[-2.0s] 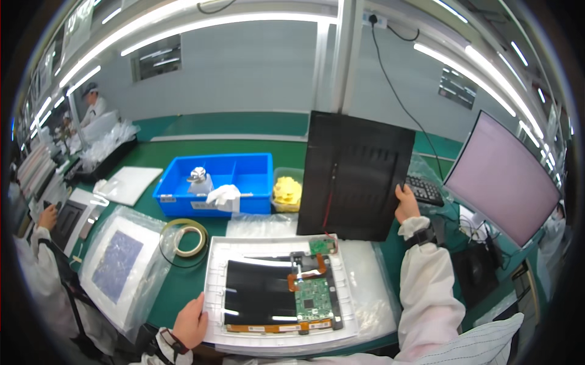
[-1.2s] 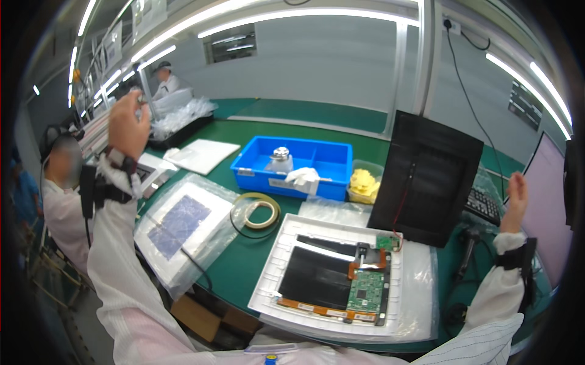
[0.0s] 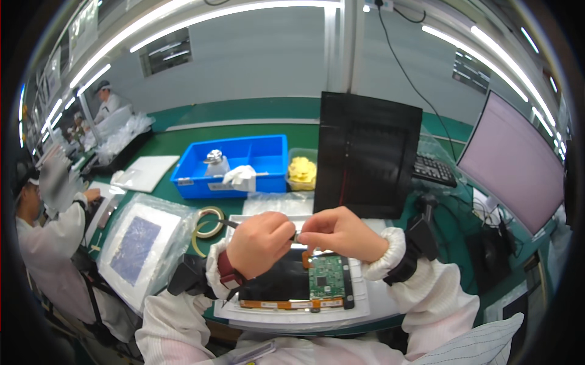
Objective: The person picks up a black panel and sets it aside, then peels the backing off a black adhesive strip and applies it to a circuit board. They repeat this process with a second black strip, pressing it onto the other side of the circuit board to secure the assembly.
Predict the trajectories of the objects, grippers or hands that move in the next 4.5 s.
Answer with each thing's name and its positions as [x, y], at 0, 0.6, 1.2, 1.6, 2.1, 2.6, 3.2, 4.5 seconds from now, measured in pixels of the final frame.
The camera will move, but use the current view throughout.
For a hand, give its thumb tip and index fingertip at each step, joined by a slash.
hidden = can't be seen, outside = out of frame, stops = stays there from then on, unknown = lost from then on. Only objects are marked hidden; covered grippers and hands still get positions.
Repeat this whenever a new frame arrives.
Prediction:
long coiled black tape with yellow backing: [219, 224] [244, 243] [243, 244] [242, 248] [206, 230] stops
short black adhesive strip: hidden hidden hidden hidden [331, 252] [325, 253] [326, 254] [266, 242]
left hand: [283, 241]/[282, 235] [325, 251]/[327, 249] [325, 258]/[327, 256] [326, 261]/[327, 261] [300, 232]/[300, 226] [319, 260]/[319, 260] [321, 261]/[320, 257] [269, 247]/[268, 245]
right hand: [301, 240]/[301, 242] [334, 252]/[333, 248] [332, 259]/[333, 255] [335, 263]/[334, 261] [335, 255]/[328, 254] [330, 258]/[325, 259] [328, 264]/[327, 264] [297, 166]/[299, 168]

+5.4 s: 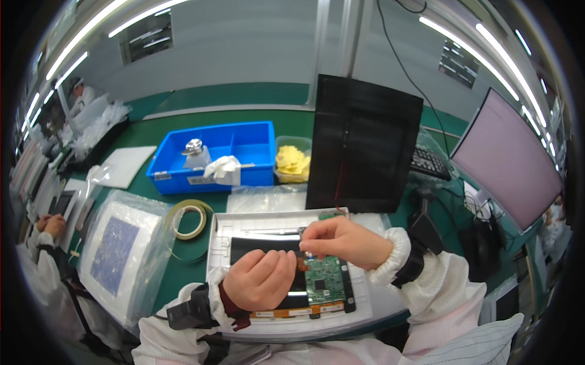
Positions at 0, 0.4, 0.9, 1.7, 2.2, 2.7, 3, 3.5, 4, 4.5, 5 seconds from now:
short black adhesive strip: [298, 253] [317, 249] [321, 228] [324, 230] [325, 231] [325, 231] [328, 230] [339, 227] [339, 227] [331, 233] [328, 230]
left hand: [281, 268]/[290, 255] [301, 265]/[310, 255] [306, 246]/[315, 233] [314, 243]/[320, 235] [313, 243]/[321, 235] unknown
right hand: [303, 246]/[300, 251] [321, 247]/[320, 250] [327, 227]/[332, 227] [328, 230]/[333, 229] [331, 228]/[335, 228] [331, 228]/[335, 226] [332, 229]/[336, 228] [341, 227]/[346, 222] [343, 236]/[338, 228] [343, 238]/[337, 231] [338, 238]/[332, 230]

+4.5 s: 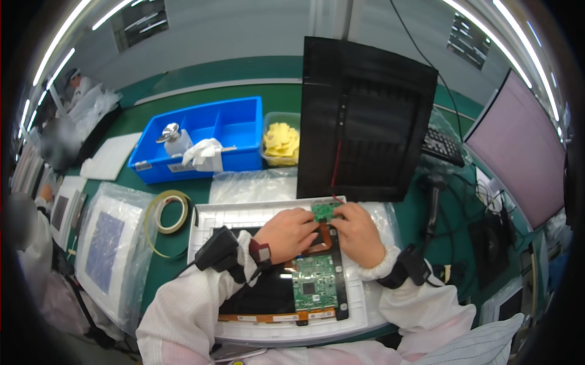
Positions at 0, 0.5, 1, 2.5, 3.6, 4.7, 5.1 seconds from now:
long coiled black tape with yellow backing: [170, 224] [170, 224] hidden [201, 258] [169, 231] stops
short black adhesive strip: hidden hidden hidden hidden [310, 271] [308, 281] [308, 283]
left hand: [313, 239]/[317, 226] [313, 240]/[318, 220] [193, 212]/[195, 205] [302, 263]/[299, 253] [280, 238]/[284, 244] [299, 286]/[304, 283] [300, 290]/[302, 287]
right hand: [339, 230]/[331, 222] [333, 230]/[326, 220] [336, 230]/[332, 227] [320, 253]/[316, 250] [314, 270]/[311, 269] [311, 284]/[307, 279] [311, 288]/[307, 281]

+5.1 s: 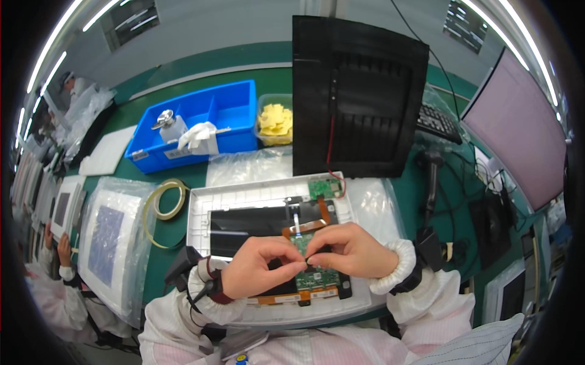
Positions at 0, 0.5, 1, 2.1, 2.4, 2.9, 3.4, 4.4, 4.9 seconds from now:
short black adhesive strip: [308, 260] [313, 249] [304, 257] [357, 188] [348, 188] [344, 196] [338, 206] [326, 211] [323, 217]
left hand: [300, 268]/[302, 265] [299, 267]/[299, 266] [298, 265]/[299, 262] [265, 135]/[264, 137] [265, 121]/[267, 117] [316, 172]/[317, 167] [337, 217]/[332, 207] [317, 207]/[313, 205] [312, 214]/[307, 214]
right hand: [312, 265]/[307, 258] [311, 255]/[313, 242] [311, 263]/[310, 256] [373, 187]/[367, 189] [361, 187]/[353, 189] [353, 194]/[346, 196] [347, 208]/[337, 209] [334, 217]/[338, 214] [329, 219]/[334, 219]

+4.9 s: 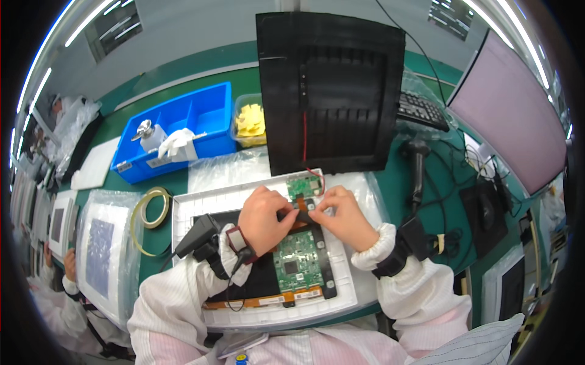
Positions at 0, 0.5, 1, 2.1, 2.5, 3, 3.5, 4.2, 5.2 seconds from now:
long coiled black tape with yellow backing: [153, 222] [153, 222] [153, 222] [153, 222] [153, 222] [153, 222] [150, 218] [144, 211] [69, 305]
short black adhesive strip: [304, 216] [303, 218] [305, 221] [310, 219] [303, 220] [296, 218] [280, 232] stops
left hand: [293, 214]/[288, 214] [293, 215]/[288, 216] [294, 219]/[290, 219] [294, 239]/[301, 222] [287, 234]/[287, 214] [290, 241]/[294, 214] [171, 212]/[170, 206] [203, 214]/[202, 211] unknown
right hand: [310, 217]/[316, 217] [311, 218]/[318, 217] [314, 221]/[319, 222] [323, 226]/[325, 217] [320, 244]/[319, 228] [315, 253]/[310, 230] [324, 242]/[323, 231] [314, 217]/[309, 206] [280, 250]/[275, 242]

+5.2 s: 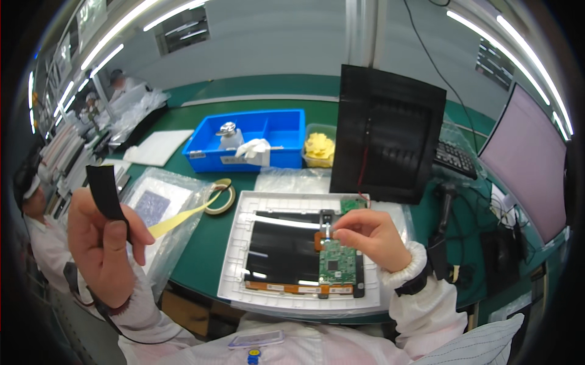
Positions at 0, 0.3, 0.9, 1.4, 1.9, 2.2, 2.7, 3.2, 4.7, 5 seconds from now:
long coiled black tape with yellow backing: [137, 233] [266, 202] [252, 215] [251, 216] [251, 216] [251, 216] [251, 217] [224, 183] stops
short black adhesive strip: hidden hidden hidden hidden hidden hidden hidden [331, 227] [330, 233] [322, 237]
left hand: [121, 217]/[123, 206] [262, 207]/[260, 203] [315, 230]/[316, 229] [318, 236]/[320, 234] [318, 240]/[318, 239] [319, 242]/[319, 241] [320, 241]/[320, 245] [280, 159]/[280, 151] [320, 243]/[322, 243] [317, 241]/[319, 240]
right hand: [339, 236]/[335, 232] [350, 222]/[345, 219] [350, 219]/[345, 217] [336, 237]/[334, 234] [328, 243]/[328, 235] [326, 244]/[327, 238] [328, 244]/[328, 242] [332, 230]/[328, 228] [332, 239]/[335, 228] [327, 243]/[327, 236]

